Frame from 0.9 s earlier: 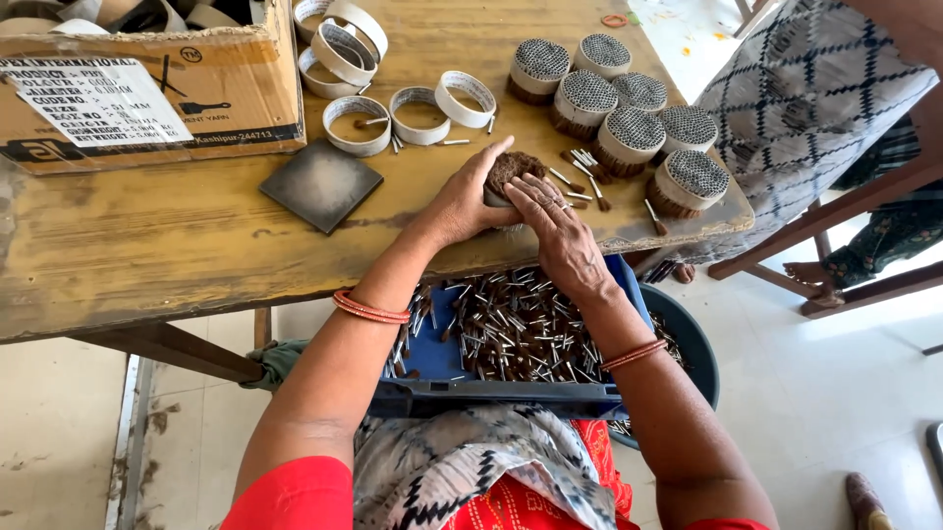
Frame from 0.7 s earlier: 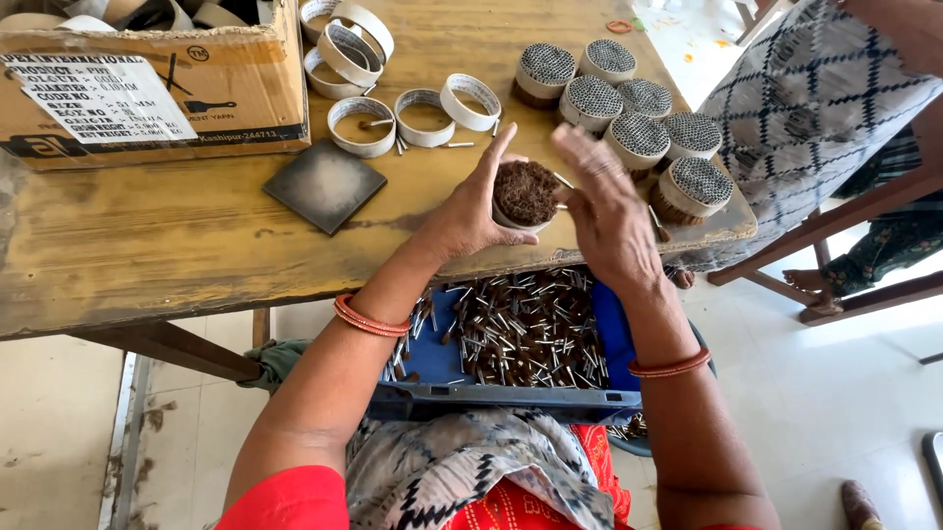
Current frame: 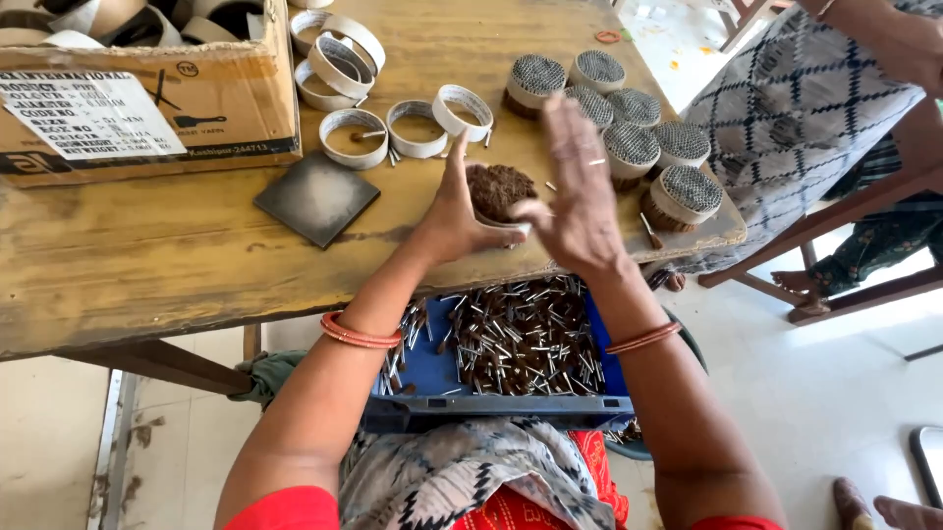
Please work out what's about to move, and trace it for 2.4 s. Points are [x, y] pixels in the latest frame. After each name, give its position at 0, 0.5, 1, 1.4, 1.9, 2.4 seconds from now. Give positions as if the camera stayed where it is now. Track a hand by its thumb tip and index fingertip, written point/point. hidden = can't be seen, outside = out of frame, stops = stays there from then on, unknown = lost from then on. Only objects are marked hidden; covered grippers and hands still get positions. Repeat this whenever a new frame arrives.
bundle of brown brush heads in a cardboard ring: [500, 196] [498, 185] [494, 192] [504, 193] [505, 190] [500, 220]
left hand: [521, 232]/[457, 122] [522, 235]/[457, 125] [514, 234]/[468, 128] [499, 235]/[479, 140] [501, 212]/[488, 162] [492, 253]/[481, 179]
right hand: [512, 214]/[559, 102] [562, 173]/[558, 122] [472, 233]/[493, 150] [523, 221]/[533, 135] [514, 224]/[515, 162] [504, 267]/[514, 185]

